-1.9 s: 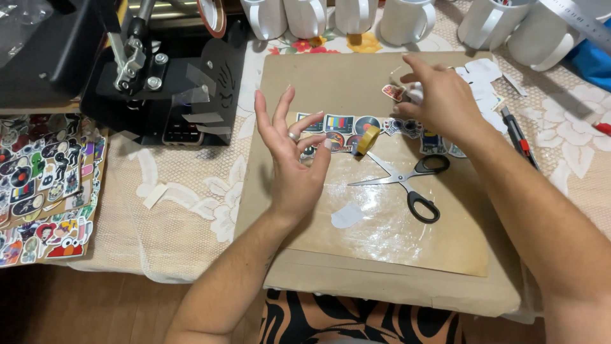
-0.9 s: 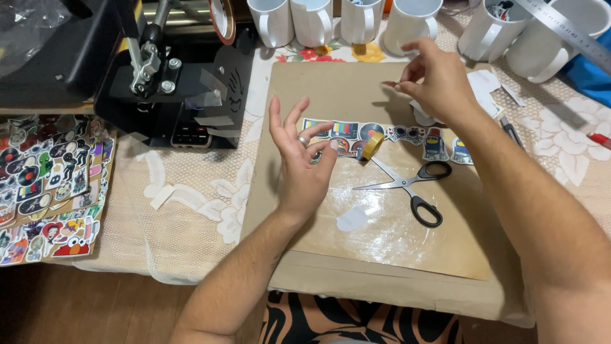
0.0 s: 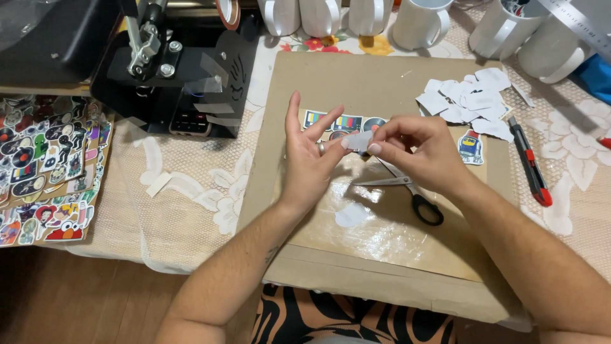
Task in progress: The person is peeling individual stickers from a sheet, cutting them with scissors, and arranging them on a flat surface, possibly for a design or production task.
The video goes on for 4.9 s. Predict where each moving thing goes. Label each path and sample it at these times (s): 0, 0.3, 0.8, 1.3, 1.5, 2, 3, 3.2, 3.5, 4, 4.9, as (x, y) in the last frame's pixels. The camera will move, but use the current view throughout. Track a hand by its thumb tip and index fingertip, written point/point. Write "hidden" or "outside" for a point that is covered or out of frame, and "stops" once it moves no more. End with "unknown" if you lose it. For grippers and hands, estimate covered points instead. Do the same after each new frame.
left hand: (346, 147)/(291, 97) (346, 149)/(294, 97) (348, 151)/(294, 98) (344, 149)/(284, 95) (343, 143)/(273, 90) (350, 149)/(288, 99) (358, 163)/(334, 95) (357, 160)/(332, 94) (363, 156)/(321, 93) (351, 289)/(335, 225) (351, 289)/(335, 226)
right hand: (371, 148)/(377, 147) (367, 159)/(369, 157) (365, 150)/(368, 150) (367, 145)/(373, 139) (369, 144)/(371, 140) (369, 141)/(377, 137) (404, 102)/(399, 95) (382, 128)/(374, 124) (380, 123)/(382, 125) (353, 222)/(361, 229) (353, 217)/(372, 217)

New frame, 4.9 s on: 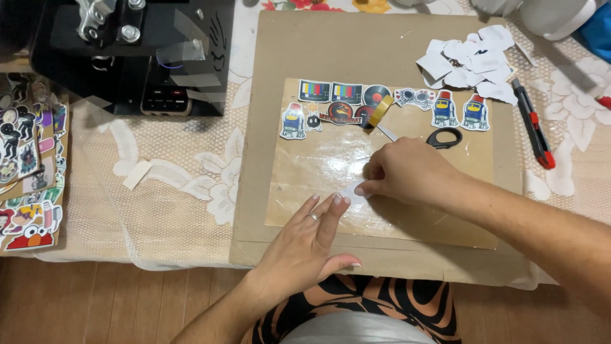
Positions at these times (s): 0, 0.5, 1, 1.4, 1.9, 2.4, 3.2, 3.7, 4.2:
black-handled scissors: (425, 141) (408, 153) (443, 168) (396, 71) (370, 45) stops
yellow tape roll: (380, 112) (380, 112) (399, 141) (347, 55) (317, 22) stops
left hand: (361, 264)/(345, 202) (360, 264)/(343, 197) (355, 250)/(329, 188) (342, 217)/(312, 179) (308, 221)/(343, 175) (355, 245)/(381, 200) (599, 153)/outside (451, 135)/(502, 112) (393, 163)/(388, 173)
right hand: (357, 190)/(376, 189) (409, 165)/(408, 140) (448, 180)/(440, 159) (403, 80)/(393, 69) (376, 121)/(371, 120) (400, 192)/(396, 179) (596, 158)/(557, 142) (504, 118)/(524, 109) (401, 168)/(391, 180)

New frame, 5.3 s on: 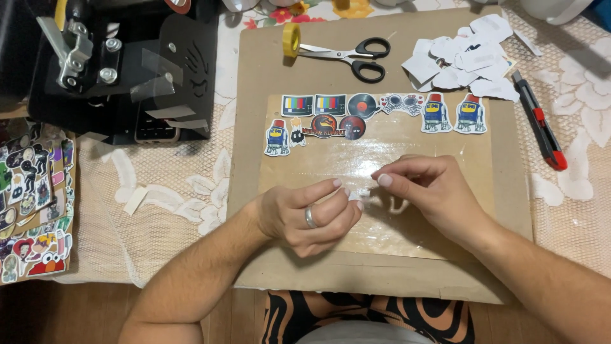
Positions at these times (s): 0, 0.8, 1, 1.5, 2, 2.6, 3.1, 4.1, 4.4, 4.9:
gray-green sticker with white back: (357, 196) (357, 196) (357, 196) (357, 196) (357, 196) (357, 196) (332, 213) (359, 180) (359, 178) (385, 123)
left hand: (355, 202)/(357, 209) (363, 192)/(368, 171) (361, 191)/(363, 154) (361, 199)/(355, 143) (361, 209)/(364, 158) (320, 134)/(333, 130) (321, 138)/(330, 132) (357, 188)/(360, 175) (356, 184)/(358, 175) (365, 186)/(360, 148)
right hand: (379, 184)/(372, 183) (373, 195)/(373, 189) (370, 195)/(373, 192) (387, 191)/(383, 200) (381, 200)/(382, 206) (349, 226)/(355, 213) (343, 218)/(348, 210) (372, 199)/(367, 182) (375, 183)/(373, 175) (398, 120)/(394, 115)

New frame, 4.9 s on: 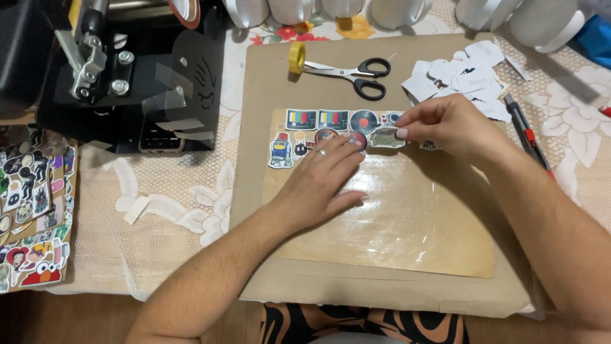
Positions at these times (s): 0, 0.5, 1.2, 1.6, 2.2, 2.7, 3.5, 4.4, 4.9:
left hand: (368, 197)/(363, 160) (376, 206)/(372, 150) (381, 212)/(374, 150) (381, 214)/(373, 150) (381, 211)/(364, 167) (367, 198)/(362, 169) (360, 172)/(358, 157) (333, 150)/(333, 144) (294, 172)/(297, 165)
right hand: (399, 135)/(395, 129) (396, 143)/(400, 121) (396, 146)/(386, 148) (394, 144)/(386, 146) (366, 132)/(358, 121) (234, 138)/(229, 121) (223, 138)/(219, 130) (362, 170)/(358, 170) (317, 196)/(315, 195)

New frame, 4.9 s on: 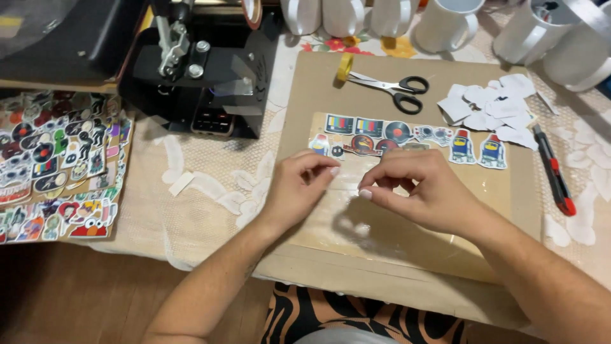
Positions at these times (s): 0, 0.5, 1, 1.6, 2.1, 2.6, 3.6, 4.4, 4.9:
rectangular TODO portrait sticker: hidden hidden hidden (483, 114) (473, 109) (457, 189) (438, 210) (447, 169) (442, 161)
left hand: (335, 170)/(338, 164) (257, 146)/(261, 134) (256, 141)/(257, 148) (290, 159)/(293, 154) (353, 172)/(364, 160) (403, 197)/(418, 191) (411, 209)/(426, 209) (410, 215)/(402, 192) (424, 211)/(425, 184)
right hand: (363, 191)/(361, 189) (372, 176)/(369, 172) (542, 104)/(566, 82) (464, 130)/(468, 87) (476, 119)/(521, 82) (464, 245)/(472, 251) (449, 274)/(455, 275) (466, 176)/(519, 153) (447, 154)/(461, 119)

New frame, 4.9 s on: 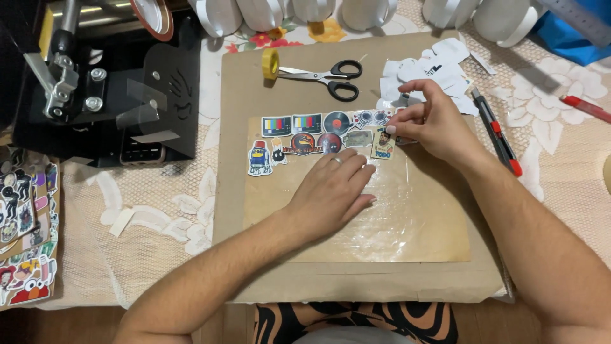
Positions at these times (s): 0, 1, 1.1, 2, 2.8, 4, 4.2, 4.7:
left hand: (374, 198)/(372, 169) (395, 196)/(385, 152) (397, 196)/(385, 151) (324, 194)/(324, 191) (331, 190)/(325, 203) (331, 193)/(334, 211) (332, 193)/(335, 209) (330, 185)/(327, 194)
right hand: (392, 134)/(400, 94) (402, 106)/(419, 78) (408, 100)/(424, 77) (368, 180)/(364, 187) (358, 187)/(354, 203) (361, 198)/(351, 198) (358, 198)/(353, 194) (359, 190)/(357, 184)

